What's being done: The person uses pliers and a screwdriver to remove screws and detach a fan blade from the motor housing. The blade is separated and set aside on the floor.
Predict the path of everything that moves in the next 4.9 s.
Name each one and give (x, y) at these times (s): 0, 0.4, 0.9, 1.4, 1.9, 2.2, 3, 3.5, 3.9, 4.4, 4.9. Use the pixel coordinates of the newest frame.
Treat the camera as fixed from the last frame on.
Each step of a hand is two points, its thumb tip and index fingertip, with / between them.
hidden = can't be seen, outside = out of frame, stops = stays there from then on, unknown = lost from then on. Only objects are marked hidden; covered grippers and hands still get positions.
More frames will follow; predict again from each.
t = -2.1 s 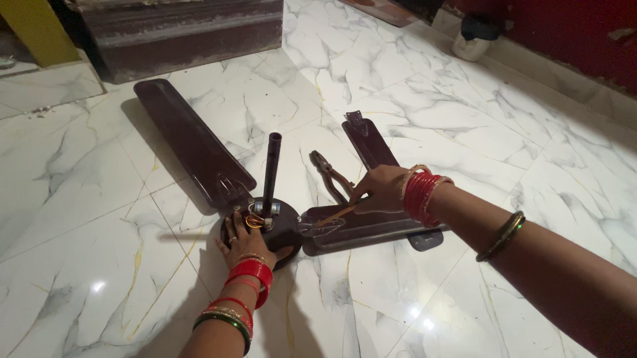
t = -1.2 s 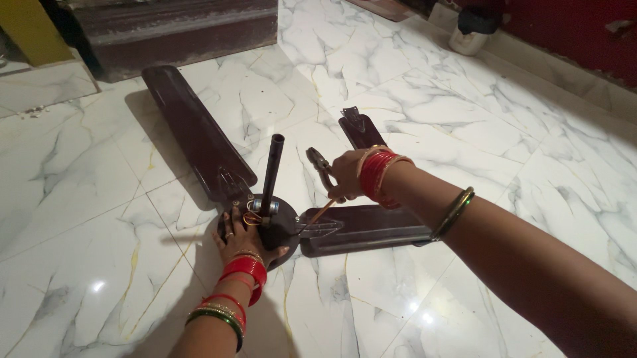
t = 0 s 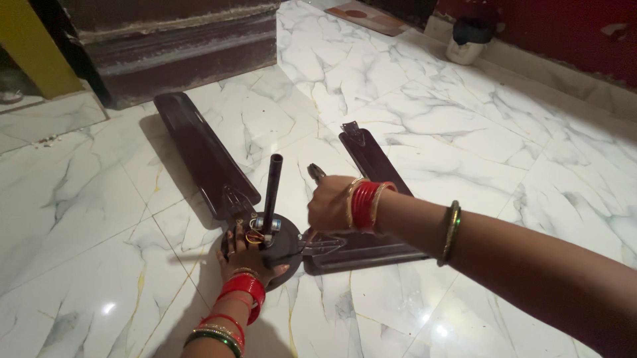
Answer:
green-handled screwdriver: (312, 233) (329, 221) (333, 218) (332, 216) (321, 221) (313, 225) (310, 233) (322, 232) (330, 224) (327, 228) (325, 231)
left hand: (288, 270)/(259, 229) (286, 270)/(259, 231) (286, 271)/(255, 232) (284, 272)/(257, 233) (283, 272)/(256, 230) (283, 273)/(252, 230) (290, 230)/(245, 193) (276, 197)/(263, 205) (279, 200)/(262, 210) (279, 200)/(262, 212) (279, 202)/(263, 217)
right hand: (333, 231)/(344, 217) (326, 230)/(343, 211) (325, 205)/(334, 195) (329, 203)/(334, 195) (318, 213)/(334, 203) (311, 217)/(316, 200) (302, 222)/(304, 208) (325, 219)/(329, 205) (326, 203)/(336, 192) (323, 215)/(321, 184) (327, 221)/(325, 201)

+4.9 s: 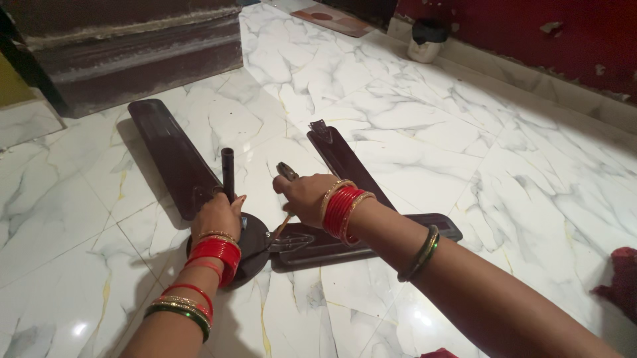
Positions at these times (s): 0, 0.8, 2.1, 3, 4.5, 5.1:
green-handled screwdriver: (287, 220) (287, 220) (304, 229) (303, 230) (315, 220) (295, 222)
left hand: (242, 197)/(228, 212) (241, 194)/(225, 205) (252, 261)/(205, 233) (249, 262)/(205, 234) (249, 266)/(211, 226) (248, 269)/(213, 228)
right hand: (287, 209)/(285, 191) (299, 212)/(293, 188) (318, 236)/(321, 229) (317, 225)/(334, 228) (331, 228)/(334, 225) (308, 244)/(303, 230)

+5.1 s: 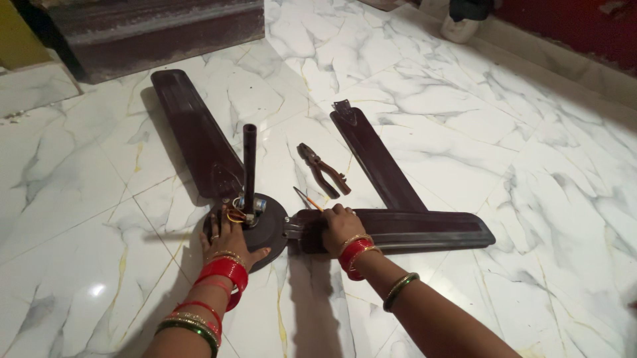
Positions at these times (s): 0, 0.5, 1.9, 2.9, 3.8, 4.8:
green-handled screwdriver: (320, 209) (330, 222) stops
right hand: (330, 232)/(325, 217) (304, 236)/(306, 225) (284, 238)/(291, 228) (283, 238)/(289, 226) (289, 250)/(292, 230) (288, 243)/(285, 221)

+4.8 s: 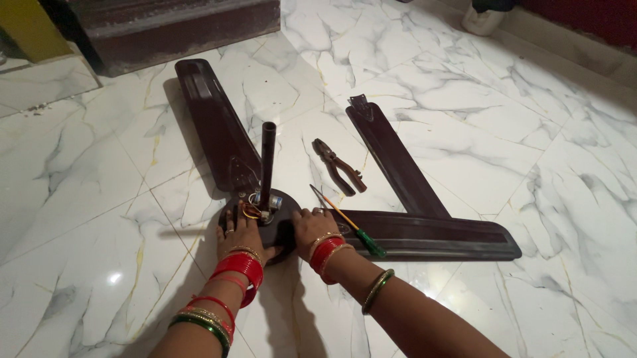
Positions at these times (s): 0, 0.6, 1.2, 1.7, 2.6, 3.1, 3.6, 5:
green-handled screwdriver: (347, 220) (347, 220) (347, 220) (347, 220) (347, 220) (347, 209) (350, 205) (351, 194)
small screw: hidden (326, 205) (377, 185) (369, 181) hidden hidden hidden hidden
right hand: (302, 239)/(299, 217) (326, 212)/(328, 210) (372, 176)/(376, 175) (362, 183)/(369, 178) (338, 232)/(339, 212) (362, 216)/(357, 213) (365, 211)/(364, 208) (335, 181)/(347, 179)

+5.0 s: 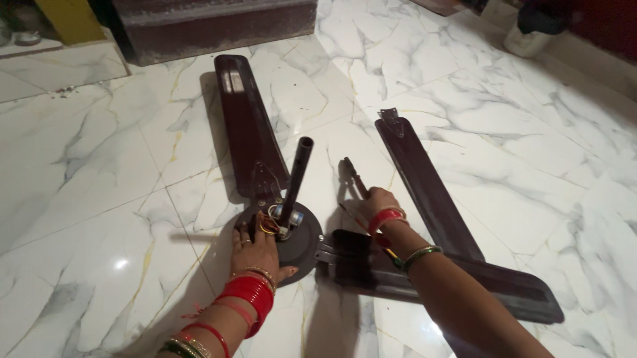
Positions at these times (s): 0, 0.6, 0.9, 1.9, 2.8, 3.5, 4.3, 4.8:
metal pliers: (357, 182) (394, 172) (374, 200) (361, 238) (355, 257) (349, 254) (354, 249) (345, 250)
right hand: (356, 204)/(369, 202) (385, 207)/(387, 193) (395, 244)/(383, 229) (381, 263)/(371, 245) (394, 279)/(383, 267) (366, 298)/(364, 276) (374, 270)/(367, 256) (375, 270)/(360, 260)

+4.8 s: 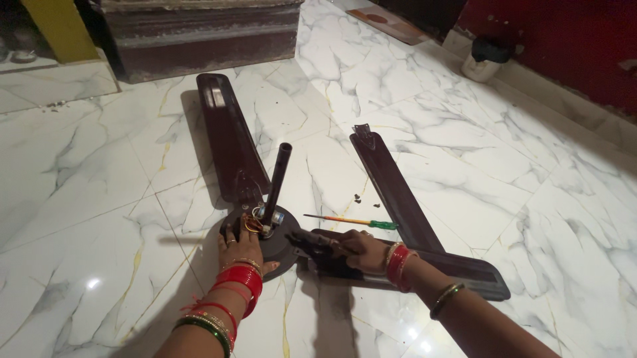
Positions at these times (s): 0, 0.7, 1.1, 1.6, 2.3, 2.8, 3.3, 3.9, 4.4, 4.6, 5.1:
metal pliers: (323, 245) (363, 202) (330, 214) (337, 234) (332, 226) (333, 228) (332, 228) (327, 223) (311, 225) (323, 224) (334, 237)
right hand: (350, 262)/(337, 254) (357, 239)/(353, 215) (347, 243)/(349, 234) (354, 251)/(354, 233) (345, 241)/(352, 234) (356, 244)/(346, 229) (358, 242)/(344, 230) (337, 235)/(338, 222) (354, 201)/(315, 214) (332, 236)/(317, 213) (342, 267)/(349, 243)

